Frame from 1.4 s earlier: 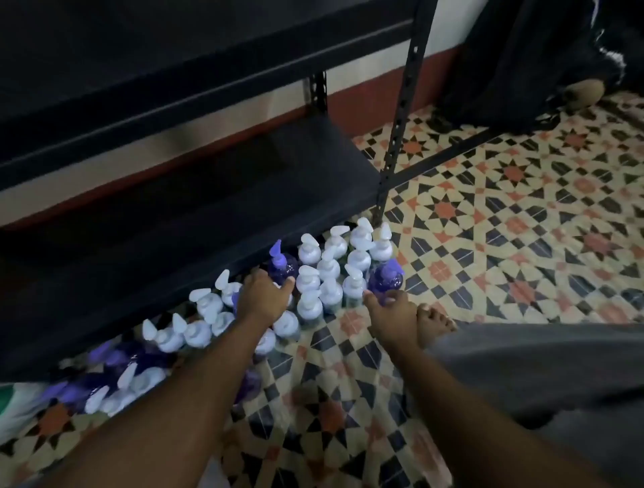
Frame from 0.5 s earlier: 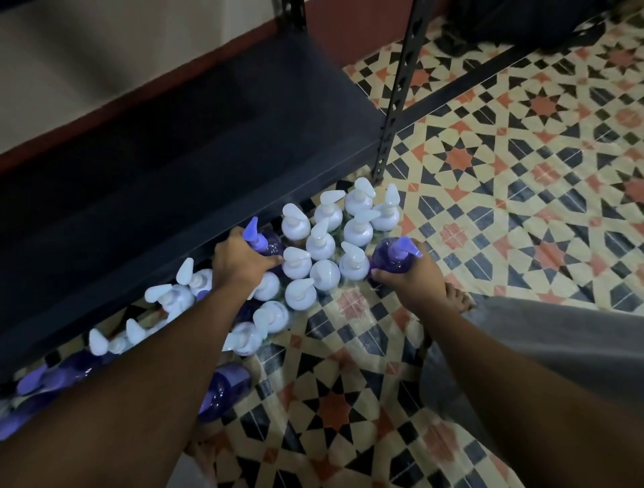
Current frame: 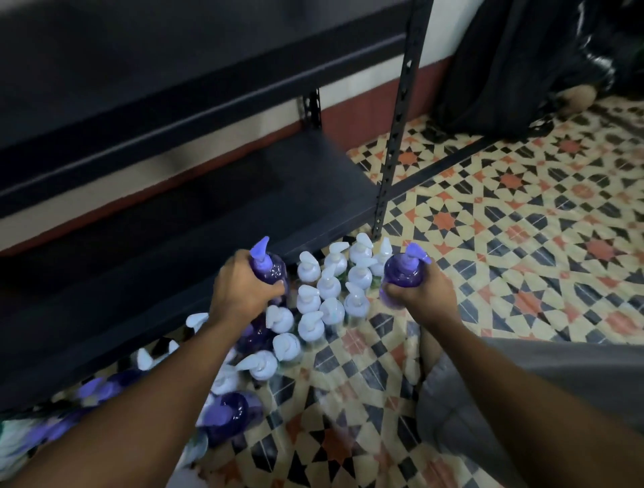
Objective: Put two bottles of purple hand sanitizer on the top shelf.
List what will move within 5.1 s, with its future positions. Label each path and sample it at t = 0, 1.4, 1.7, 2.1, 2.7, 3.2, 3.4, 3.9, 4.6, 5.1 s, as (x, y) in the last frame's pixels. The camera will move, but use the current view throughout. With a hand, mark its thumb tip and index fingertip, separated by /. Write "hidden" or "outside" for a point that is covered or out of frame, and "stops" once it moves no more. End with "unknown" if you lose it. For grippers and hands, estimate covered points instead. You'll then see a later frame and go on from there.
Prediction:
purple pump bottle: (401, 276) (109, 332) (197, 326) (191, 229) outside outside outside outside outside outside
purple pump bottle: (269, 274) outside outside hidden outside outside outside outside outside outside
left hand: (283, 285)/(259, 263) outside/(3, 288) (59, 327)/(64, 285) outside/(12, 146) outside outside outside outside outside outside
right hand: (384, 289)/(405, 268) (29, 241)/(101, 235) (128, 325)/(191, 247) (143, 214)/(178, 119) outside outside outside outside outside outside

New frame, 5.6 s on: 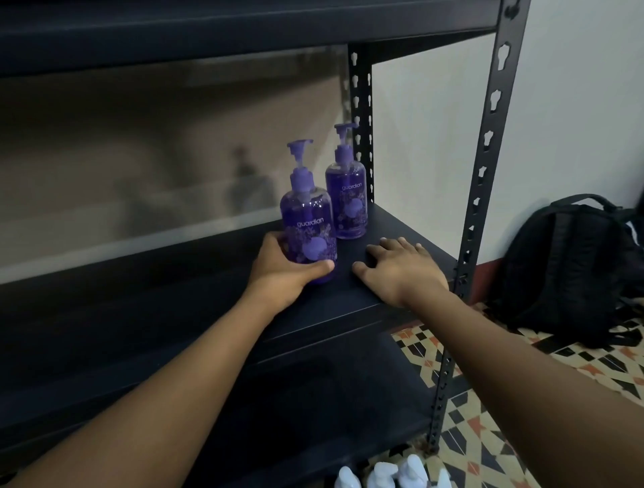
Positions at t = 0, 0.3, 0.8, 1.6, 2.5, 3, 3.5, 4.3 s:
purple pump bottle: (308, 230) (307, 208) (304, 209) (307, 205) stops
left hand: (333, 265)/(296, 238) (327, 237)/(301, 221) (324, 234)/(296, 224) outside/(201, 465) outside outside outside outside
right hand: (356, 259)/(368, 251) (356, 260)/(368, 251) (351, 265)/(363, 256) outside/(323, 436) outside outside outside outside

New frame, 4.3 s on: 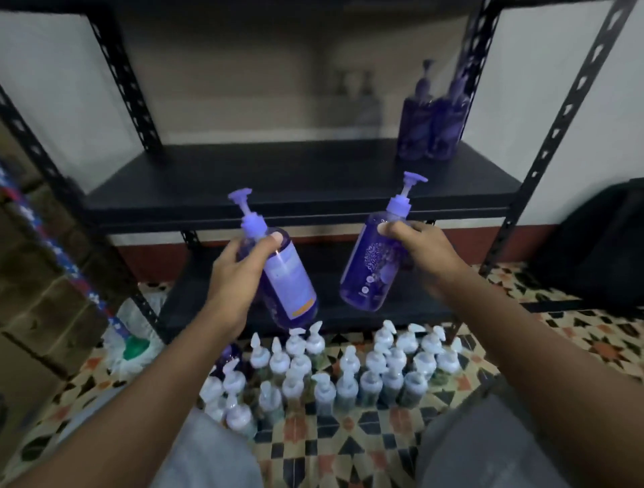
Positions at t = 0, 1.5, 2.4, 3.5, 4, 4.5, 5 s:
purple pump bottle: (374, 260) (387, 278) (484, 156) (462, 133) (455, 131) stops
purple pump bottle: (281, 277) (327, 288) (406, 154) (410, 154) (409, 154) (420, 136) (424, 143)
left hand: (282, 237)/(277, 241) (351, 290)/(327, 272) (419, 147)/(409, 154) (416, 142)/(416, 151) (416, 142)/(415, 149) (436, 137)/(417, 127) (430, 177)/(409, 148)
right hand: (377, 230)/(379, 232) (371, 275)/(371, 268) (461, 152)/(479, 144) (442, 159)/(464, 145) (438, 156)/(459, 145) (444, 171)/(461, 170) (444, 172)/(464, 164)

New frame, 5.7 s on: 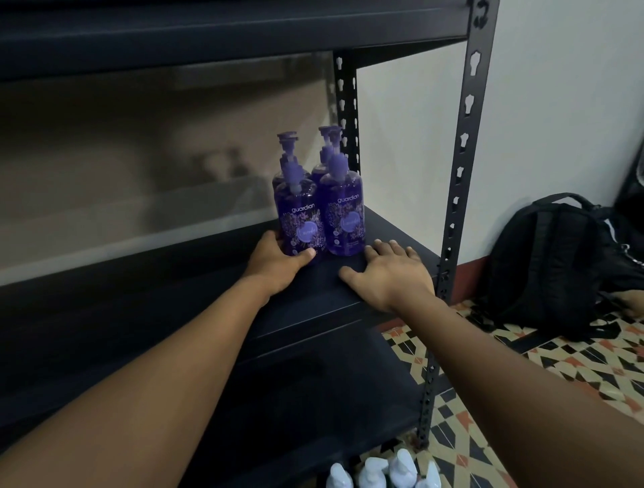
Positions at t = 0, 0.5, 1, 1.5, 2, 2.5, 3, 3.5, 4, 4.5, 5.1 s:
left hand: (315, 251)/(291, 236) (309, 277)/(277, 247) (171, 448)/(166, 398) outside outside outside outside outside outside outside outside
right hand: (342, 265)/(366, 244) (342, 266)/(366, 252) (286, 418)/(309, 373) outside outside outside outside outside outside outside outside

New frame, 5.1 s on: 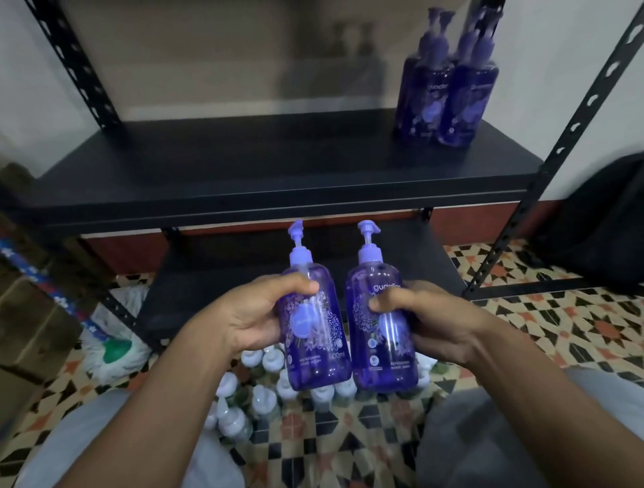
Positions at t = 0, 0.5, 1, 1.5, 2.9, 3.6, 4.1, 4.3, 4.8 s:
purple pump bottle: (379, 324) (385, 311) (424, 264) (505, 114) (472, 116) (473, 121) stops
purple pump bottle: (313, 324) (325, 311) (362, 256) (417, 119) (409, 130) (439, 117) (440, 118) (441, 116) (439, 112)
left hand: (321, 294)/(329, 289) (338, 270)/(339, 271) (381, 267)/(370, 243) (434, 112)/(421, 113) (424, 120)/(412, 124) (458, 130)/(437, 103) (446, 157)/(417, 127) (446, 152)/(419, 126) (444, 148)/(414, 124)
right hand: (370, 312)/(356, 305) (378, 281)/(371, 270) (411, 272)/(416, 239) (491, 113)/(520, 92) (453, 144)/(480, 129) (465, 157)/(502, 145) (467, 158)/(495, 143) stops

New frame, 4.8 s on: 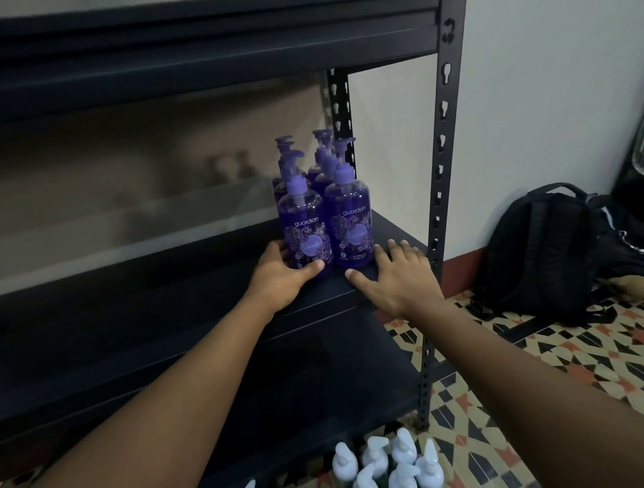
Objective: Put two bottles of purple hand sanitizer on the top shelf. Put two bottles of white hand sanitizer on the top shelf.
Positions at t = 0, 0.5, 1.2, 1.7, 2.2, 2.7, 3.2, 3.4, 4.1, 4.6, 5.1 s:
left hand: (324, 263)/(293, 241) (325, 270)/(292, 248) (246, 433)/(240, 394) outside outside outside outside outside outside outside outside
right hand: (348, 268)/(376, 243) (352, 266)/(378, 245) (330, 421)/(349, 390) outside outside outside outside outside/(405, 482) outside outside outside

